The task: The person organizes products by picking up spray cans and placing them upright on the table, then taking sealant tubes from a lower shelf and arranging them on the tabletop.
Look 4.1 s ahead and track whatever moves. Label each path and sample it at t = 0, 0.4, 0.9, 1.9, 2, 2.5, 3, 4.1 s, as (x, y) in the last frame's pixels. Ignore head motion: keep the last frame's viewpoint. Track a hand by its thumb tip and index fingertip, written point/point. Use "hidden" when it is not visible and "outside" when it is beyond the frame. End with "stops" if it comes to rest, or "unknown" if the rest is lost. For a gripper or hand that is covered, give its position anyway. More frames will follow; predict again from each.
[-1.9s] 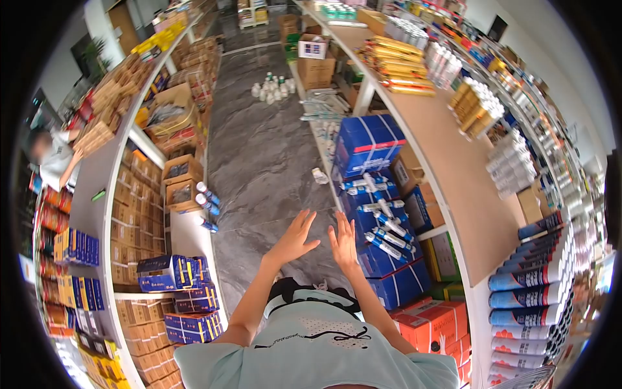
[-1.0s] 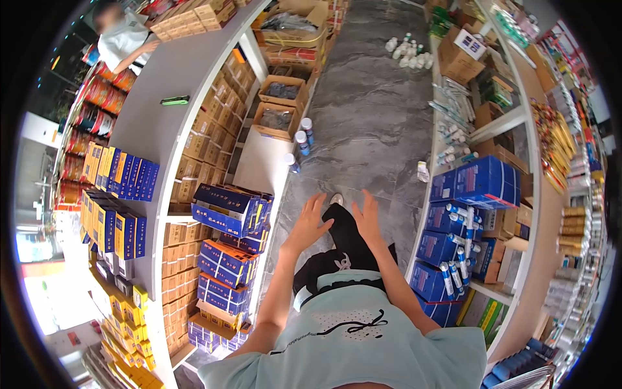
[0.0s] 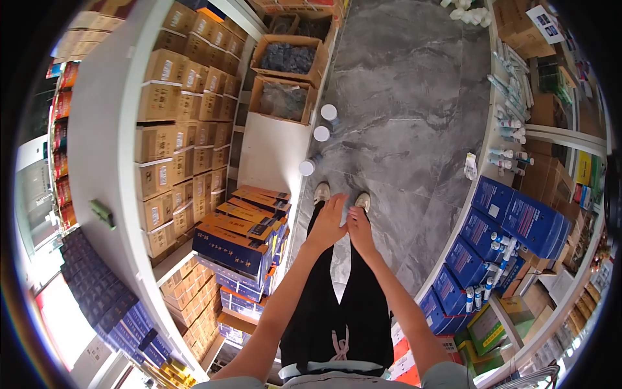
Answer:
blue spray can with white cap: (311, 165) (311, 165) (314, 159) (338, 203) (346, 205) (397, 231) (464, 275) (541, 344)
left hand: (348, 220)/(346, 196) (316, 178)/(309, 156) (313, 172)/(313, 158) (327, 210)/(324, 191) (335, 216)/(334, 196) (415, 270)/(428, 244) (502, 337)/(535, 308) unknown
right hand: (346, 217)/(351, 208) (341, 180)/(349, 176) (352, 188)/(356, 186) (371, 183)/(370, 181) (383, 190)/(376, 188) (436, 243)/(425, 239) (470, 309)/(460, 304) (505, 387)/(504, 382)

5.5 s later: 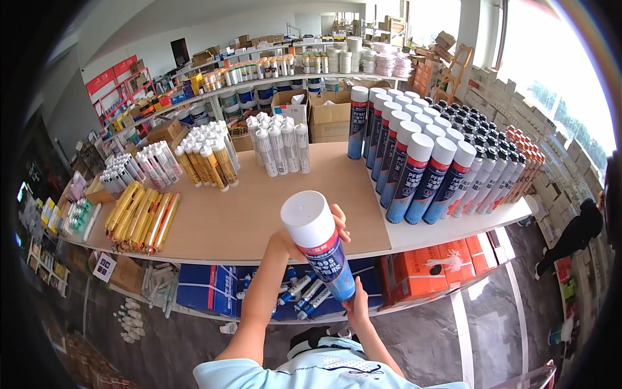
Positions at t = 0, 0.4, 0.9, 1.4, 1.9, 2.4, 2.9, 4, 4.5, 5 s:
blue spray can with white cap: (325, 253) (340, 231) (355, 195) (361, 151) (355, 131) stops
left hand: (312, 253)/(341, 225) (354, 259)/(343, 214) (375, 215)/(361, 199) (369, 168)/(355, 154) (365, 145)/(348, 133) (366, 147)/(352, 132) (364, 158)/(349, 140) (363, 167)/(350, 155) (363, 166)/(349, 158) (347, 210)/(337, 195)
right hand: (360, 277)/(349, 289) (363, 265)/(354, 269) (380, 240)/(366, 254) (363, 227)/(366, 233) (360, 229)/(363, 231) stops

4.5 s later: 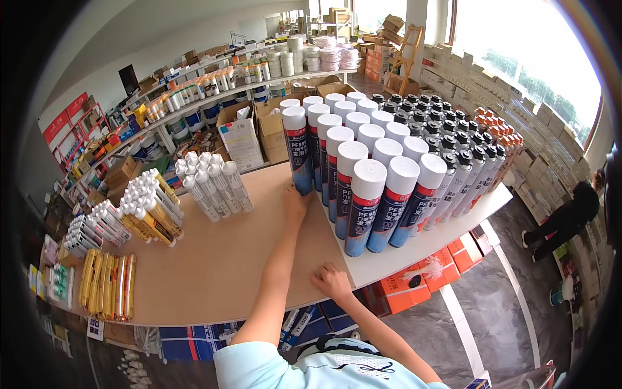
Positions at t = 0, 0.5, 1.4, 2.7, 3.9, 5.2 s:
left hand: (311, 192)/(293, 185) (296, 255)/(282, 240) outside unknown
right hand: (314, 275)/(322, 278) (316, 278)/(320, 276) (240, 387)/(234, 379) outside outside outside

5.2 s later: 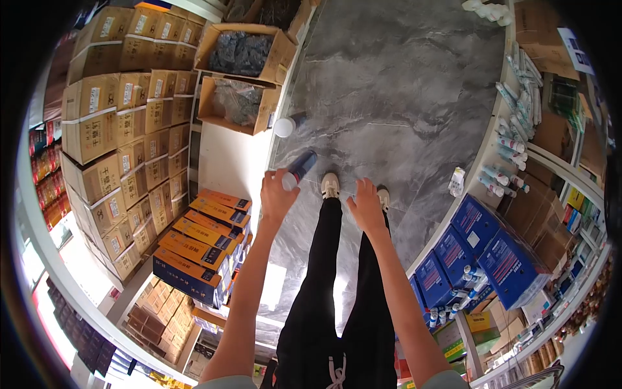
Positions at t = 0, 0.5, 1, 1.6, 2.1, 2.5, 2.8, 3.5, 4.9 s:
blue spray can with white cap: (299, 169) (340, 214) (403, 288) (468, 385) outside outside outside outside outside
left hand: (294, 188)/(286, 171) (326, 256)/(317, 230) (403, 365)/(421, 341) outside outside outside outside outside outside
right hand: (349, 197)/(359, 180) (388, 200)/(384, 192) (450, 278)/(433, 267) (457, 370)/(461, 362) outside/(452, 386) outside outside outside outside

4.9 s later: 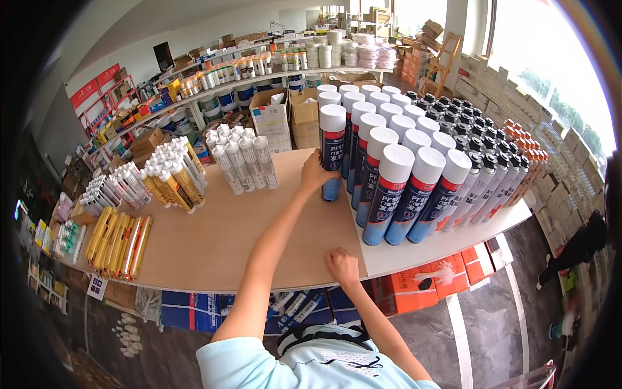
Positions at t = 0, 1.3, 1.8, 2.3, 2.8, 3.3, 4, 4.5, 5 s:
left hand: (338, 175)/(325, 157) (341, 192)/(327, 181) (340, 187)/(327, 175) (340, 187)/(324, 171) (314, 250)/(301, 228) (244, 337)/(222, 325) outside outside outside
right hand: (329, 254)/(333, 258) (329, 254)/(332, 258) (328, 254)/(333, 257) (327, 255)/(333, 258) (328, 254)/(332, 257) (277, 295)/(284, 280) outside outside outside

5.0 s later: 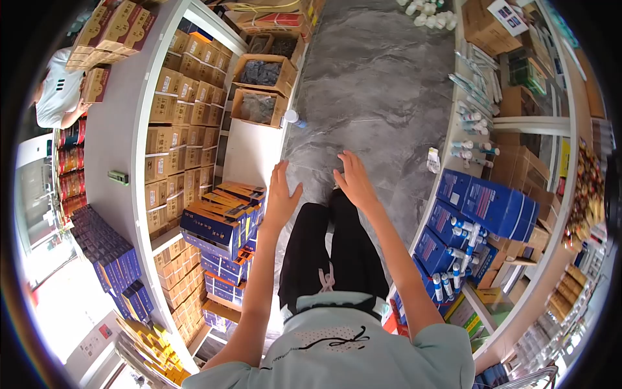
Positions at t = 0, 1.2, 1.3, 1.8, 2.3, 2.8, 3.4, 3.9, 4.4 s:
blue spray can with white cap: (295, 120) (296, 120) (297, 120) (303, 128) (340, 164) (407, 204) (484, 270) (483, 313) (476, 344)
left hand: (299, 185)/(287, 163) (297, 122)/(295, 109) (297, 122)/(295, 110) (300, 129)/(296, 117) (340, 145)/(346, 123) (460, 271)/(508, 196) (499, 336)/(522, 310) (501, 357)/(511, 349) (482, 378)/(493, 376)
right hand: (335, 170)/(342, 154) (320, 145)/(324, 139) (323, 147)/(326, 141) (326, 156)/(331, 152) (376, 161)/(371, 163) (419, 226)/(407, 222) (451, 297)/(447, 291) (461, 319)/(462, 311) (455, 345)/(458, 340)

